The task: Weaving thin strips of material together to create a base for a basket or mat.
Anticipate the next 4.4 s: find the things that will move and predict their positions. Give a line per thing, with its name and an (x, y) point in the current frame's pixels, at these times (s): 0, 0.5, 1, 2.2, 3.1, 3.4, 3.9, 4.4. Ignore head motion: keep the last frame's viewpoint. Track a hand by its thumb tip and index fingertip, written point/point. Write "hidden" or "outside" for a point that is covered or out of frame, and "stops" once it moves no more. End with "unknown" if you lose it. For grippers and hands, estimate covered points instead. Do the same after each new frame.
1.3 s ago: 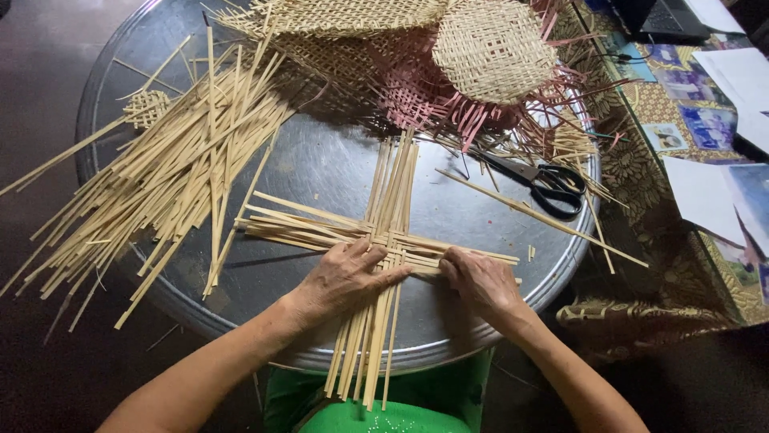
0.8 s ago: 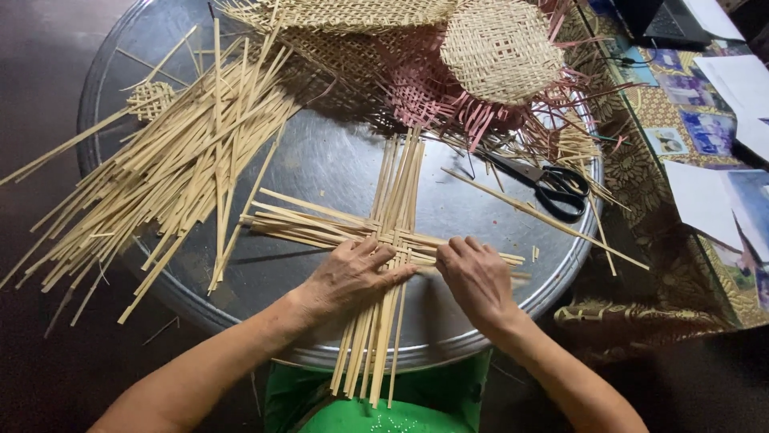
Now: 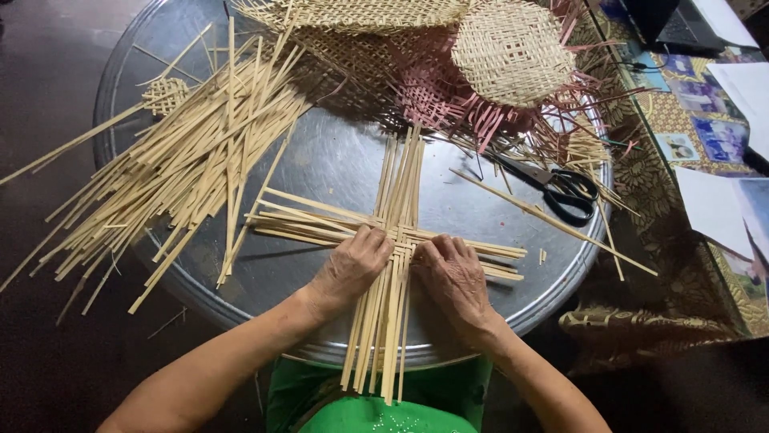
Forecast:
left hand: (385, 252)/(386, 248) (386, 246)/(386, 249) (386, 245)/(388, 248) (378, 275)/(399, 285) (345, 290)/(362, 291) (338, 291)/(359, 288) (329, 292)/(352, 287) (355, 236)/(360, 234)
right hand: (416, 270)/(422, 258) (419, 267)/(405, 244) (423, 263)/(406, 246) (403, 303)/(387, 296) (373, 258)/(366, 223) (376, 250)/(363, 221) (382, 252)/(371, 213) (384, 251)/(380, 220)

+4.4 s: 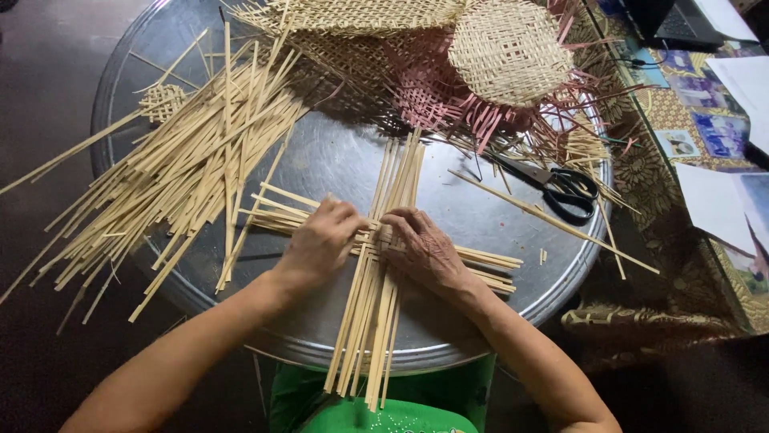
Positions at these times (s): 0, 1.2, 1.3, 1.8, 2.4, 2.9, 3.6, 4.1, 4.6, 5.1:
single long tan strip: (554, 221) (554, 221) (554, 221) (554, 221) (554, 221) (554, 225) (562, 255) (526, 252) (508, 239) (671, 219)
left hand: (357, 235)/(362, 233) (371, 246)/(369, 240) (371, 247)/(370, 240) (369, 250)/(368, 237) (371, 196)/(376, 185) (391, 180)/(385, 178) (391, 151)/(401, 143) (390, 143)/(390, 131) (388, 153)/(393, 142) (380, 147)/(405, 133)
right hand: (387, 250)/(382, 219) (381, 231)/(373, 219) (380, 234)/(372, 221) (381, 233)/(374, 219) (397, 219)/(394, 217) (536, 227)/(543, 217) (553, 257)/(552, 250) (524, 255)/(512, 248) (511, 246)/(491, 238) (639, 224)/(631, 236)

